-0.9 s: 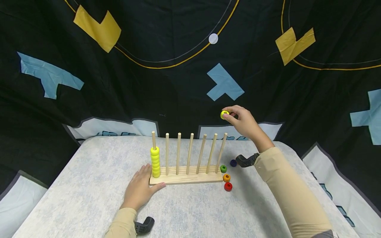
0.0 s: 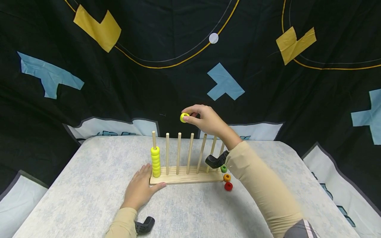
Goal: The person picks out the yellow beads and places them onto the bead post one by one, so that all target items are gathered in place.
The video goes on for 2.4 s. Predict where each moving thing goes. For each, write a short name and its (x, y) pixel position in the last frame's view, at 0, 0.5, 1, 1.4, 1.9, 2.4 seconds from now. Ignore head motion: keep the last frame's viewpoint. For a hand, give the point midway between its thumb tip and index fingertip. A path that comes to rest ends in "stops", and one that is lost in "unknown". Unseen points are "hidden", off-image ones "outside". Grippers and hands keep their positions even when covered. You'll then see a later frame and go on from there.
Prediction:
yellow bead: (185, 118) (162, 125) (155, 130) (154, 132) (153, 134) (155, 145)
right hand: (178, 118) (157, 124) (150, 129) (149, 131) (149, 133) (151, 130)

